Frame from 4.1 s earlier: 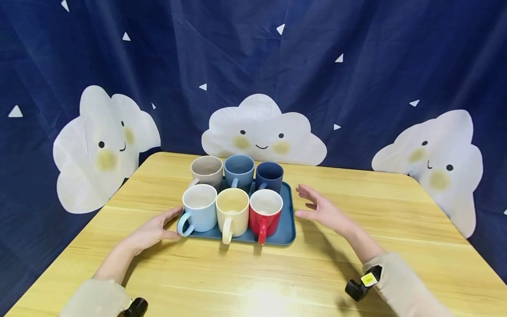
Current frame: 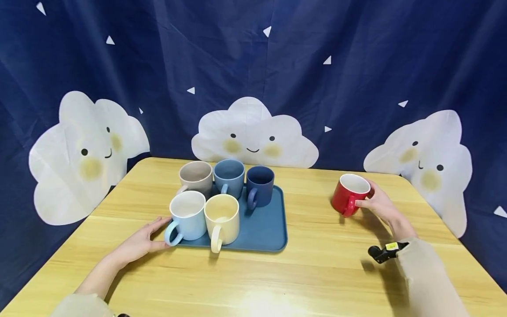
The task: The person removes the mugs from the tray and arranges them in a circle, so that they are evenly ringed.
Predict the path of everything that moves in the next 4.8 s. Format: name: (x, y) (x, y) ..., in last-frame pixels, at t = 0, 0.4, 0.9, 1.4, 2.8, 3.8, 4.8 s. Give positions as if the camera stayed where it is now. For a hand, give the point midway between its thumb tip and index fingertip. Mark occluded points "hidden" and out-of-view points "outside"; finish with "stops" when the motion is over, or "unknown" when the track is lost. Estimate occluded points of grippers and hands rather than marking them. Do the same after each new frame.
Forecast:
pale yellow mug: (222, 219) (222, 219) (222, 219) (222, 219) (222, 219) (222, 219) (247, 212)
right hand: (357, 191) (360, 190) (362, 189) (383, 185) (246, 199) (221, 213) (249, 205)

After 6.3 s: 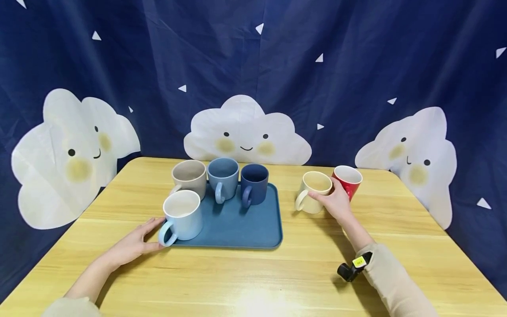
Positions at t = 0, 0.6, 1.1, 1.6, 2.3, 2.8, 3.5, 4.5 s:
right hand: (317, 187) (320, 186) (322, 185) (323, 186) (329, 174) (270, 173) (205, 194) (181, 209)

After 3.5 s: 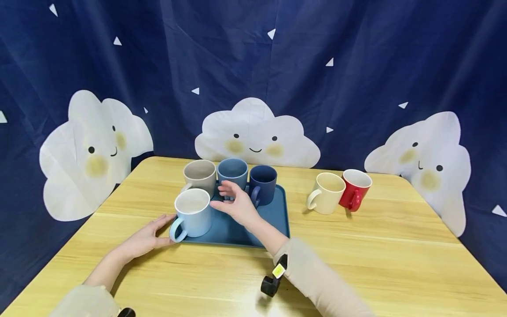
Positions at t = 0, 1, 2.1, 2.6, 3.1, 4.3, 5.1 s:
light blue mug with white inside: (193, 212) (193, 213) (244, 204) (313, 204) (373, 207) (382, 208) (381, 205)
right hand: (214, 192) (192, 206) (245, 197) (317, 198) (379, 203) (390, 204) (391, 203)

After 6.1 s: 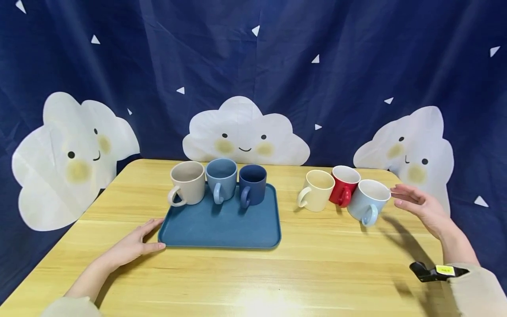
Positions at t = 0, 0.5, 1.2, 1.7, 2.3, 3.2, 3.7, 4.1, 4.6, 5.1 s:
navy blue mug: (253, 184) (253, 184) (253, 184) (253, 184) (252, 185) (252, 186) (252, 188) (252, 188) (254, 187) (266, 184)
right hand: (395, 195) (355, 178) (272, 166) (261, 174) (253, 177) (252, 179) (252, 181) (253, 181) (254, 178) (269, 177)

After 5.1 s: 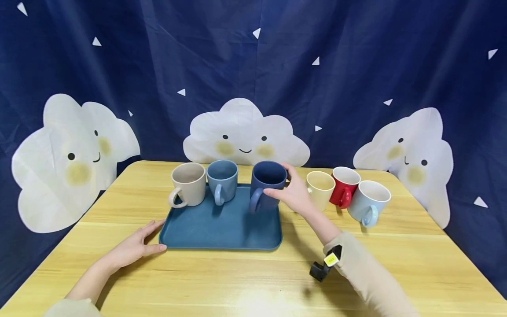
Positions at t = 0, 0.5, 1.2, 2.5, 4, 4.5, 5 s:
navy blue mug: (268, 185) (299, 206) (319, 215) stops
right hand: (270, 178) (301, 199) (323, 209) (328, 205) (225, 192) (215, 197) (217, 197)

